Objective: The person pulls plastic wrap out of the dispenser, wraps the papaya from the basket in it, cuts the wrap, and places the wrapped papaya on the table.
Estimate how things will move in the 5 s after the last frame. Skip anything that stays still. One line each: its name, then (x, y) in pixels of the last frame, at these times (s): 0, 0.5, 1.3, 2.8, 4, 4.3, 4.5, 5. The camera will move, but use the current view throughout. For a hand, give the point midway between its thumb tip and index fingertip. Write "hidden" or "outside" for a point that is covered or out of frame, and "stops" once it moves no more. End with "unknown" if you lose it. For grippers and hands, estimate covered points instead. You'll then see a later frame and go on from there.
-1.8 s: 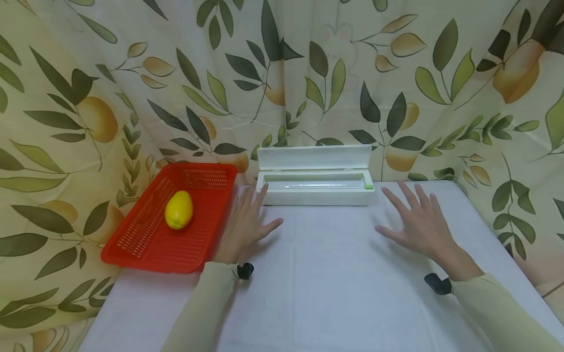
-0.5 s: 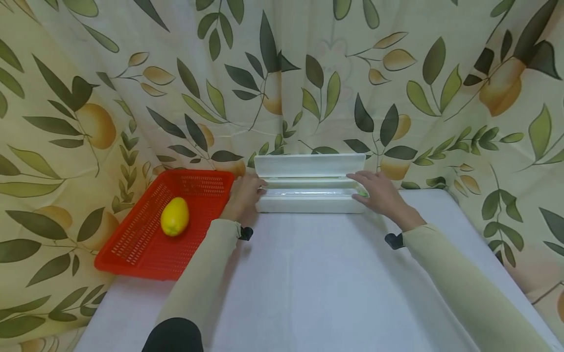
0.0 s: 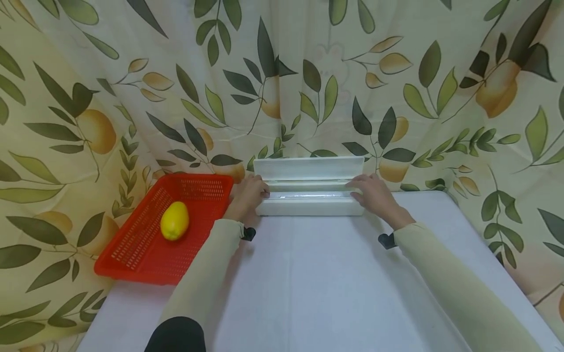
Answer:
clear plastic wrap sheet: (310, 196) (310, 195) (310, 192) (310, 190) (310, 186) stops
left hand: (279, 195) (278, 195) (279, 194) (276, 184) (274, 176) (273, 173) (272, 172) (272, 168)
right hand: (359, 191) (360, 191) (362, 184) (365, 180) (367, 172) (368, 169) (368, 167) (370, 164)

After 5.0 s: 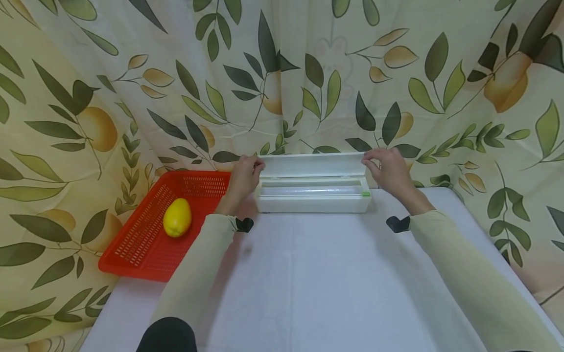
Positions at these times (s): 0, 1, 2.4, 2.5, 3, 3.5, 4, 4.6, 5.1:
clear plastic wrap sheet: (313, 179) (313, 175) (315, 171) stops
left hand: (274, 166) (272, 157) (270, 149) (269, 148) (268, 146) (266, 144) (264, 143) stops
right hand: (373, 161) (377, 152) (385, 142) (385, 141) (386, 138) (389, 136) (391, 135) (395, 133) (399, 133)

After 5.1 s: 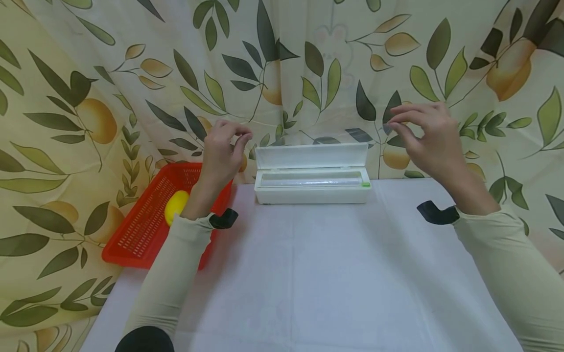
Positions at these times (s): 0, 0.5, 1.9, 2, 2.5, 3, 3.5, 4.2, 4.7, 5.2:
clear plastic wrap sheet: (317, 158) (318, 159) (323, 187) (323, 192) (323, 220) (320, 233) (317, 238) (316, 241) stops
left hand: (261, 134) (260, 138) (257, 190) (257, 199) (262, 245) (266, 272) (270, 285) (273, 292) stops
right hand: (400, 123) (406, 128) (426, 192) (426, 202) (421, 255) (408, 284) (397, 293) (390, 297) (386, 294) (384, 291)

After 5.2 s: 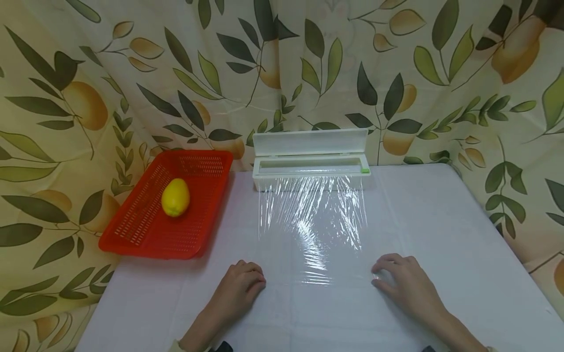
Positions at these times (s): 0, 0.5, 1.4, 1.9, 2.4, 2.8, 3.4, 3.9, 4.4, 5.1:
yellow papaya: (175, 198) (175, 198) (175, 198) (175, 198) (175, 198) (175, 198) (175, 198) (177, 201) (177, 201) (177, 182)
left hand: (276, 283) (271, 283) (259, 243) (229, 197) (212, 180) (197, 173) (185, 181) (189, 188) (190, 192) (187, 175)

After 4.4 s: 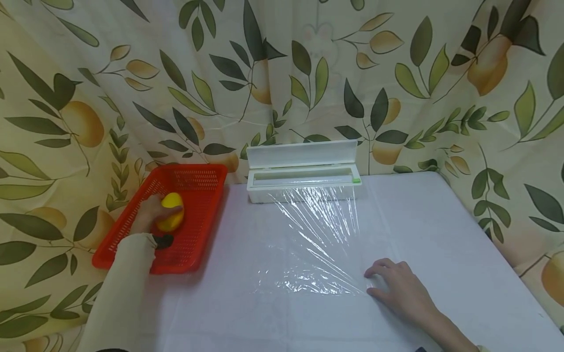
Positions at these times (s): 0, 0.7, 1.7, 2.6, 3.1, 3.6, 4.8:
yellow papaya: (171, 212) (170, 194) (204, 172) (281, 199) (308, 224) (318, 238) (319, 246)
left hand: (184, 205) (182, 187) (216, 173) (293, 203) (318, 227) (328, 242) (329, 247)

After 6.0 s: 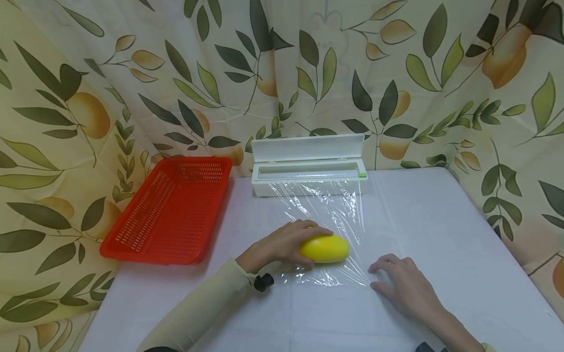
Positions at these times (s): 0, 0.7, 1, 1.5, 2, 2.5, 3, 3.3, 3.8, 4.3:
clear plastic wrap sheet: (314, 231) (314, 230) (314, 228) (314, 229) (313, 228) (314, 224) (315, 220) stops
left hand: (332, 250) (319, 241) (286, 263) (275, 278) (272, 277) (275, 258) (288, 238) (294, 231) (303, 226) (308, 229)
right hand: (380, 279) (380, 277) (381, 277) (382, 285) (385, 282) (383, 261) (370, 241) (366, 235) (355, 231) (351, 231)

